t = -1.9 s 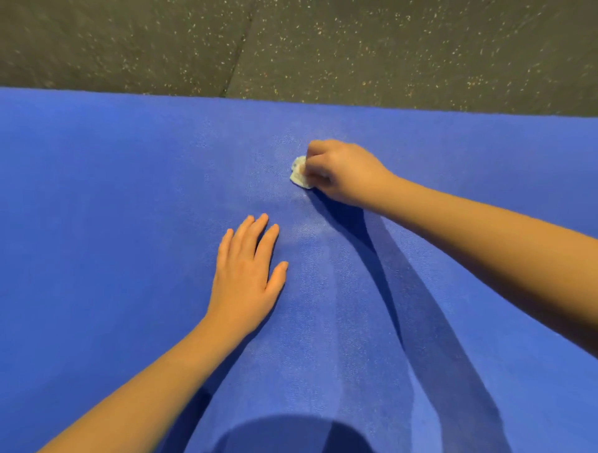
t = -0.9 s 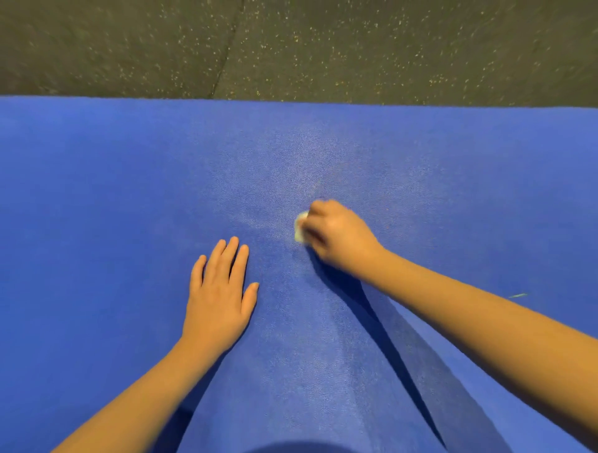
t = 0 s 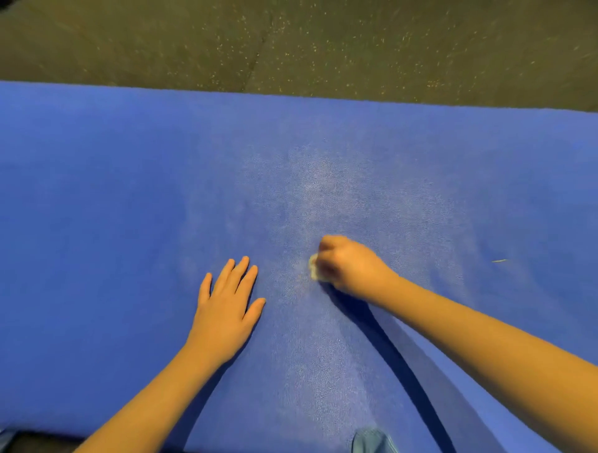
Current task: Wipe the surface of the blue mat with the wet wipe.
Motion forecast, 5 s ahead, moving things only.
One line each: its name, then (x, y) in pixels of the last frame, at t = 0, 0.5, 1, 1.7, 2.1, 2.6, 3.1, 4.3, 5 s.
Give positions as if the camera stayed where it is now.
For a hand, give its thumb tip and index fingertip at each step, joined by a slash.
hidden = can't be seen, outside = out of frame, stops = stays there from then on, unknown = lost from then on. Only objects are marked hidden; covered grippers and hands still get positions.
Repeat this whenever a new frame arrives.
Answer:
white wet wipe: (315, 268) (310, 282) (265, 398) (284, 427) (287, 404) (421, 394) (455, 438) (324, 395) (346, 301)
blue padded mat: (304, 252) (304, 252) (304, 252) (304, 252) (286, 243) (327, 233) (331, 255) stops
left hand: (261, 298)/(252, 263) (240, 325)/(235, 285) (219, 369)/(224, 314) outside/(202, 367) (199, 439)/(198, 361) (298, 429)/(290, 357) (327, 427)/(323, 377) (282, 386)/(282, 341) (278, 346)/(268, 313)
right hand: (318, 270)/(327, 272) (317, 282)/(321, 288) (268, 402)/(272, 401) (284, 440)/(291, 430) (329, 430)/(295, 402) (441, 427)/(431, 415) outside/(444, 428) (335, 406)/(339, 407) (357, 307)/(358, 309)

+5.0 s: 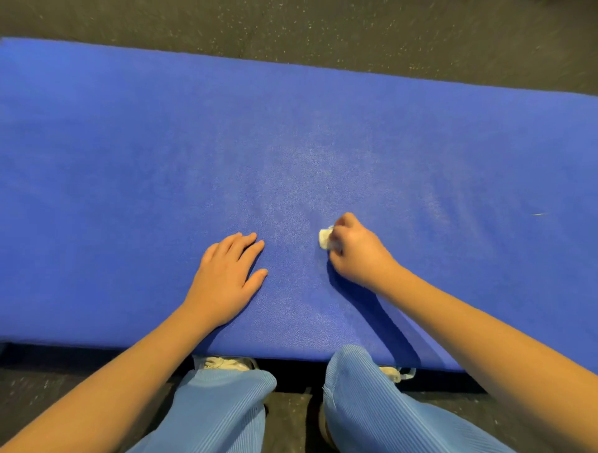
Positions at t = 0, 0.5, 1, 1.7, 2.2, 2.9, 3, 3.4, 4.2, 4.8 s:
white wet wipe: (326, 238) (315, 244) (347, 211) (311, 233) (321, 202) (291, 211) (308, 178) (323, 146) (326, 115) (325, 99)
left hand: (264, 270)/(256, 249) (264, 269)/(257, 247) (268, 255)/(260, 225) (267, 259)/(257, 241) (269, 242)/(258, 223) (265, 225)/(257, 204) (264, 226)/(257, 205) (264, 217)/(259, 202) (258, 171)/(250, 144) (259, 170)/(250, 148)
right hand: (336, 243)/(337, 246) (328, 242)/(327, 239) (353, 217)/(356, 216) (319, 242)/(326, 242) (328, 210)/(327, 211) (301, 222)/(309, 222) (313, 183)/(318, 186) (328, 150)/(332, 152) (328, 112)/(335, 116) (325, 101)/(337, 108)

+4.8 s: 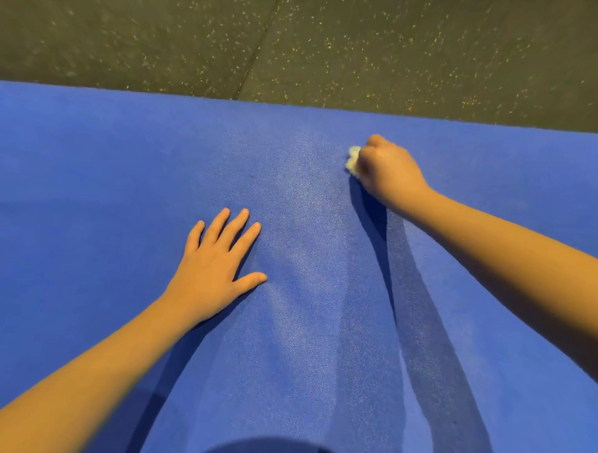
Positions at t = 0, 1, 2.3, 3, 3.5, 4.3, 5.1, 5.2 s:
white wet wipe: (353, 161) (255, 130) (292, 221) (298, 290) (287, 370) (264, 438) outside outside
left hand: (265, 272)/(253, 229) (251, 277)/(247, 241) (233, 310)/(225, 274) (225, 341)/(217, 306) (218, 375)/(213, 319) (191, 447)/(201, 366) outside outside
right hand: (354, 163)/(369, 172) (281, 150)/(270, 147) (304, 227)/(299, 233) (302, 294)/(311, 303) (298, 388)/(303, 391) (264, 446)/(273, 442) outside outside

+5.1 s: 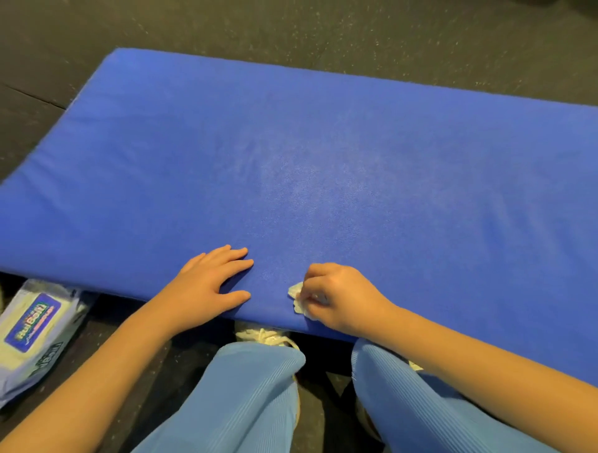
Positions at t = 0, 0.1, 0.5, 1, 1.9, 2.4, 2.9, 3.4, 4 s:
white wet wipe: (298, 298) (298, 310) (310, 290) (388, 284) (420, 300) (351, 316) (338, 301) (360, 228) (345, 237)
blue padded mat: (355, 196) (355, 196) (369, 199) (393, 193) (395, 212) stops
left hand: (248, 293)/(255, 256) (242, 306)/(250, 258) (238, 321)/(243, 263) (293, 299)/(292, 256) (314, 288)/(311, 252) (311, 287)/(311, 254) (310, 273)/(308, 252) (307, 255)/(300, 236) (305, 257)/(297, 243)
right hand: (302, 302)/(303, 307) (305, 315)/(306, 321) (345, 329)/(324, 296) (418, 323)/(396, 291) (416, 300)/(419, 306) (357, 324)/(360, 334) (348, 305)/(352, 306) (360, 229)/(370, 238) (352, 246)/(354, 249)

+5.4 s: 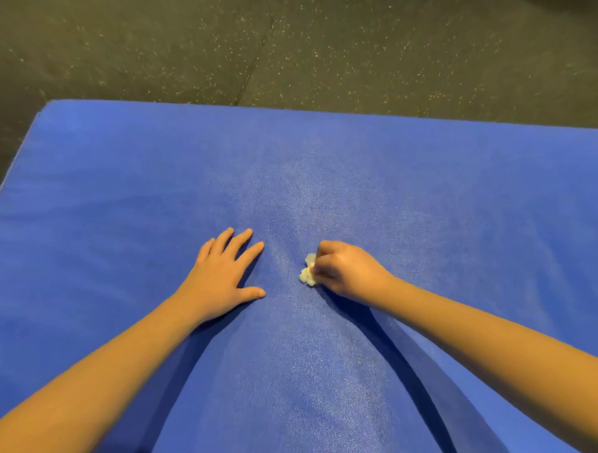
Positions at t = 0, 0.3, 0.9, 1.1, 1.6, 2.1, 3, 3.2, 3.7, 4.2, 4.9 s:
white wet wipe: (308, 270) (306, 245) (339, 163) (317, 166) (327, 124) (271, 121) (307, 153) (284, 194) (324, 200) (316, 248) (338, 277)
left hand: (265, 291)/(259, 242) (265, 284)/(256, 250) (264, 258)/(256, 221) (264, 259)/(257, 220) (261, 259)/(255, 224) (257, 259)/(252, 230) (256, 260)/(250, 233) (257, 264)/(249, 236) (259, 279)/(244, 251) (260, 290)/(245, 264) (256, 317)/(240, 282)
right hand: (313, 276)/(322, 279) (312, 250)/(322, 259) (353, 163)/(353, 167) (320, 175)/(329, 181) (339, 124)/(340, 130) (284, 135)/(283, 143) (317, 157)/(314, 163) (292, 202)/(298, 207) (331, 200)/(332, 207) (319, 254)/(318, 260) (341, 279)/(343, 285)

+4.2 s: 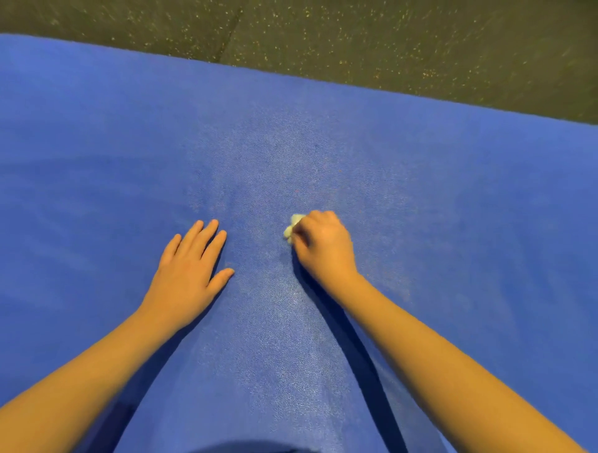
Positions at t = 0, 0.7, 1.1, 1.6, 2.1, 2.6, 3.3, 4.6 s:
white wet wipe: (292, 228) (313, 258) (292, 287) (240, 411) (229, 387) (211, 408) (238, 408) (319, 396)
blue padded mat: (318, 294) (318, 294) (318, 294) (318, 294) (318, 294) (318, 294) (299, 270) (358, 305)
left hand: (231, 268)/(218, 240) (226, 295)/(212, 259) (206, 316)/(200, 277) (192, 333)/(186, 298) (188, 346)/(186, 302) outside/(159, 362) outside/(135, 370) (231, 377)/(228, 328)
right hand: (296, 234)/(294, 240) (316, 260)/(318, 266) (295, 289)/(299, 299) (243, 420)/(247, 414) (231, 389)/(237, 387) (214, 432)/(211, 419) outside/(242, 423) (320, 407)/(325, 403)

